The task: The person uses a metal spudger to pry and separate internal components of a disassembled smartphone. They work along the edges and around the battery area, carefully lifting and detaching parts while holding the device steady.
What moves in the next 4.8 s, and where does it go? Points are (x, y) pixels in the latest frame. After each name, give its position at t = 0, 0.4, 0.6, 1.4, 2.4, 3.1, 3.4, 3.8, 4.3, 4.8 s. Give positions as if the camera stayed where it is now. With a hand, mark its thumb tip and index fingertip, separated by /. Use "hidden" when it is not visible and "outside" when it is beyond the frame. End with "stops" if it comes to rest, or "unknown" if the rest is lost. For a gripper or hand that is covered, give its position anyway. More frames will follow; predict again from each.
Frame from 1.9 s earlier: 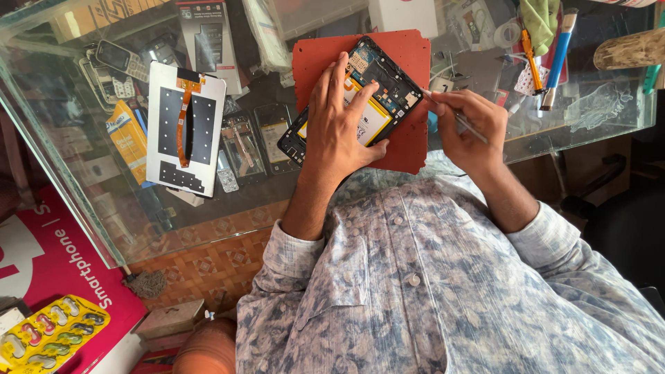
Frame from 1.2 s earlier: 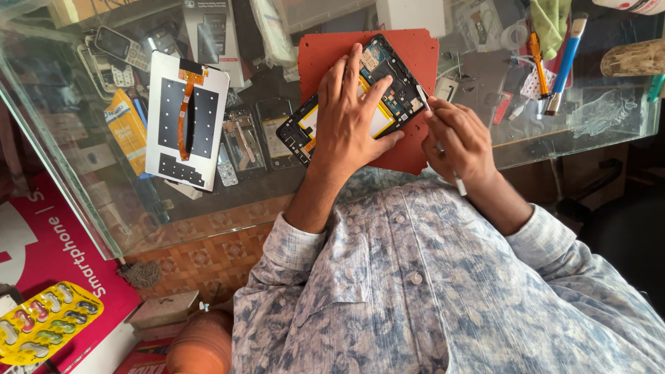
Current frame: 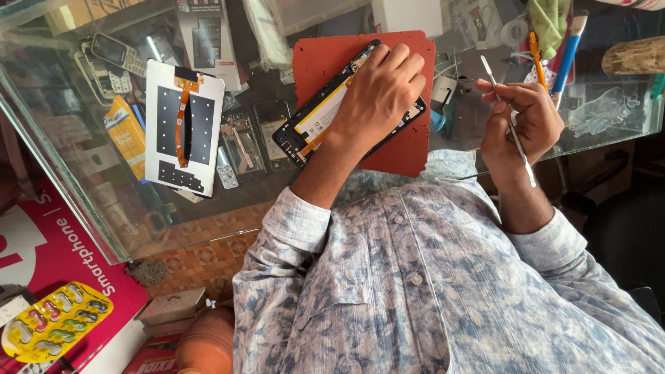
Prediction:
metal spudger: (509, 122) (519, 117) (488, 88) (456, 84) stops
grimy squeeze bottle with nozzle: (635, 57) (635, 57) (635, 57) (634, 67) (450, 93) (453, 103) (452, 102) (465, 121) (467, 123) (450, 100)
left hand: (408, 81)/(406, 86) (443, 64)/(442, 60) (452, 47)/(475, 8) (383, 151)/(362, 78) (384, 152)/(376, 83) (384, 152)/(374, 81) (383, 150)/(374, 80) stops
right hand: (506, 99)/(500, 92) (501, 95)/(499, 86) (482, 111)/(477, 77) (601, 78)/(650, 60) (439, 104)/(460, 71) (443, 112)/(460, 77) (441, 109)/(460, 76) (453, 128)/(472, 96) (456, 131)/(474, 100) (439, 108)/(458, 75)

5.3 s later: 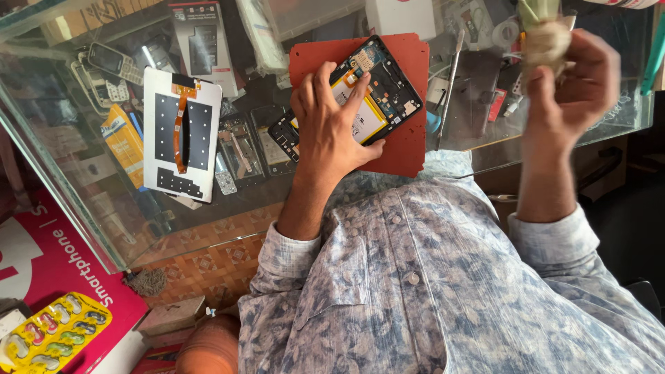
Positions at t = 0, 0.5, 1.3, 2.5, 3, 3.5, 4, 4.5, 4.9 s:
metal spudger: (450, 88) (450, 88) (447, 107) (410, 100) (413, 100) (407, 96) (404, 88) (389, 73) (394, 78)
grimy squeeze bottle with nozzle: (547, 47) (613, 39) stops
left hand: (376, 142)/(366, 76) (389, 137)/(374, 74) (391, 133)/(376, 75) (393, 134)/(398, 79) (393, 136)/(398, 82) (395, 137)/(398, 78) (394, 137)/(395, 74) (399, 132)/(395, 73) (401, 135)/(395, 74)
right hand: (537, 68)/(570, 40) (609, 50)/(648, 53) (448, 114)/(452, 103) (422, 124)/(414, 100) (427, 124)/(417, 100) (420, 126)/(413, 98) (416, 117)/(410, 91) (401, 104)/(396, 73) (404, 116)/(404, 83)

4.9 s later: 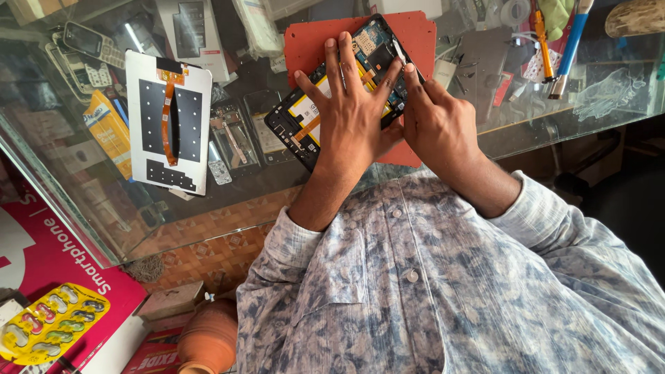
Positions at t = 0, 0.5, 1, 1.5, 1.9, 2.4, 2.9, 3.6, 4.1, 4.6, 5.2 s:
metal spudger: (403, 59) (401, 59) (407, 62) (395, 50) (400, 57) (396, 50) (394, 47) (391, 42) (390, 38) stops
right hand: (408, 101)/(409, 65) (407, 103)/(410, 65) (416, 100)/(411, 69) (402, 102)/(405, 55) (404, 104)/(408, 62) (400, 101)/(405, 55) (405, 92)/(402, 49) (398, 81)/(396, 45) (400, 61)/(398, 58) (397, 81)/(396, 40) (403, 54)/(403, 57)

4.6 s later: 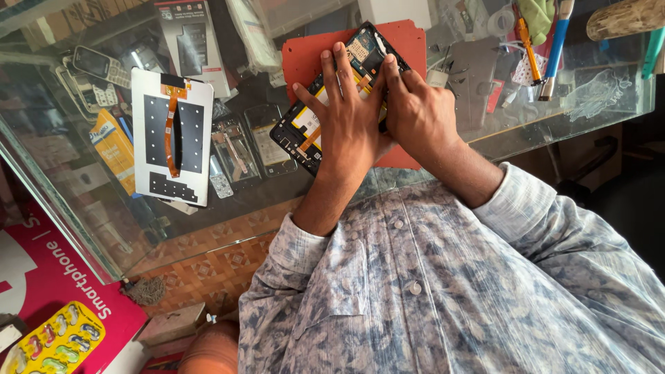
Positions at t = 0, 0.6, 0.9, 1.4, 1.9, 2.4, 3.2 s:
metal spudger: (384, 51) (386, 51) (382, 52) (381, 49) (436, 59) (477, 111) (490, 69)
left hand: (397, 133)/(388, 60) (394, 122)/(392, 58) (397, 130)/(386, 58) (396, 124)/(381, 57) (394, 124)/(380, 59) (368, 53)/(376, 34) (382, 35)/(385, 30)
right hand: (393, 93)/(391, 53) (398, 67)/(399, 69) (392, 92)/(389, 57) (390, 94)/(393, 52) (443, 92)/(440, 59) (472, 104)/(464, 79) (490, 68)/(481, 42)

